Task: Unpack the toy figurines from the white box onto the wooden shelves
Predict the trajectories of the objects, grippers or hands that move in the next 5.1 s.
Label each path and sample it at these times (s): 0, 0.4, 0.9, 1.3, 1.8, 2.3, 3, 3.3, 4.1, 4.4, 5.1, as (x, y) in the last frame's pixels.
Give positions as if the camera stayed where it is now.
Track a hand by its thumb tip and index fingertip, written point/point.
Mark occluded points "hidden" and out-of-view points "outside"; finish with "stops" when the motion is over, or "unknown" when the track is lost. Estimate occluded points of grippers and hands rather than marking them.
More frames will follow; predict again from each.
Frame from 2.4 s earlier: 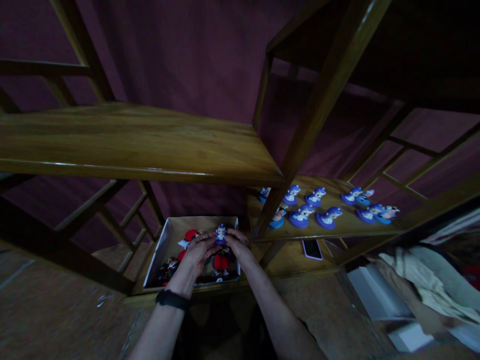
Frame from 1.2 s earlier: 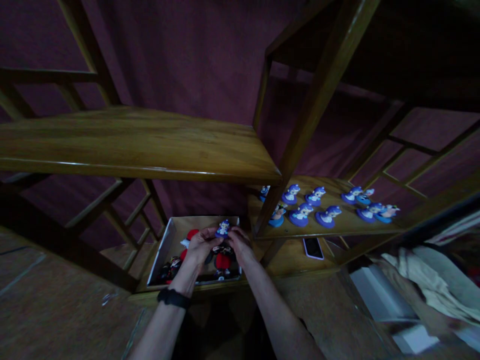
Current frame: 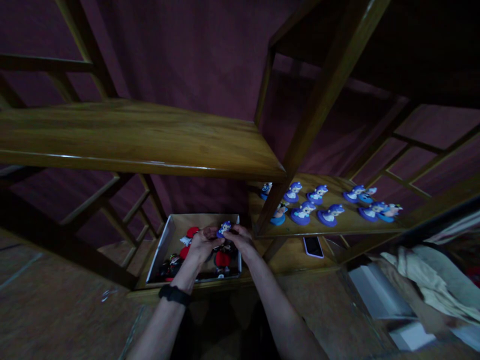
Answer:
purple and white figurine on a round base: (223, 230) (224, 231) (225, 226) (220, 226) (222, 246) (239, 295) (241, 295) (241, 294) (242, 309) (239, 304) (240, 304)
left hand: (226, 241)/(222, 232) (226, 242)/(223, 233) (225, 234)/(220, 227) (224, 236)/(221, 231) (227, 257)/(222, 250) (244, 312)/(239, 292) (238, 304)/(237, 298) (239, 302)/(236, 297) (239, 316)/(237, 310) (236, 310)/(234, 305) (236, 310)/(235, 301)
right hand: (224, 232)/(224, 227) (225, 234)/(224, 230) (229, 230)/(227, 228) (228, 230)/(226, 227) (231, 249)/(229, 247) (249, 307)/(245, 295) (248, 300)/(246, 289) (247, 296)/(247, 290) (248, 313)/(249, 305) (248, 308)/(248, 301) (247, 308)/(249, 301)

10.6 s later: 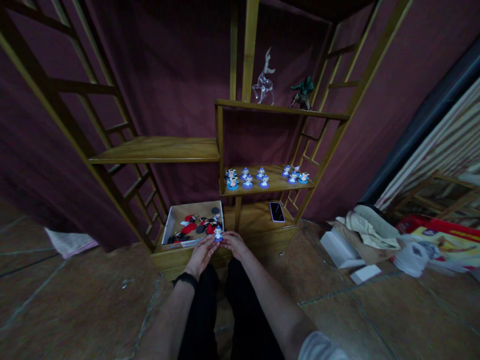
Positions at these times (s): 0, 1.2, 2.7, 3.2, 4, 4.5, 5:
left hand: (215, 240)/(215, 236) (221, 242)/(216, 235) (220, 242)/(218, 235) (299, 293)/(300, 262) (215, 238)/(215, 237) (216, 239)/(212, 232) (217, 238)/(217, 235)

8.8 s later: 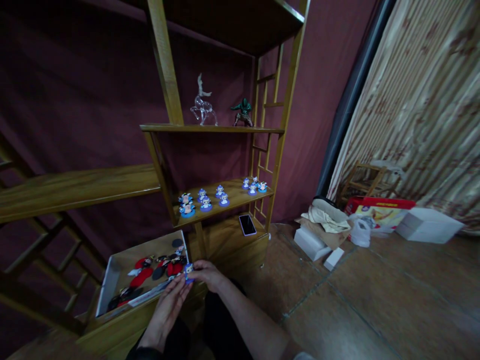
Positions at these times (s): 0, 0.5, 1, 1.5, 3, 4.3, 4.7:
purple and white figurine on a round base: (188, 274) (187, 274) (188, 273) (188, 273) (231, 226) (239, 195) (239, 194)
right hand: (187, 276)/(188, 272) (191, 273)/(191, 271) (190, 273)/(191, 270) (188, 273)/(188, 264) (231, 227)/(231, 219) (243, 197)/(243, 187) (250, 194)/(255, 190)

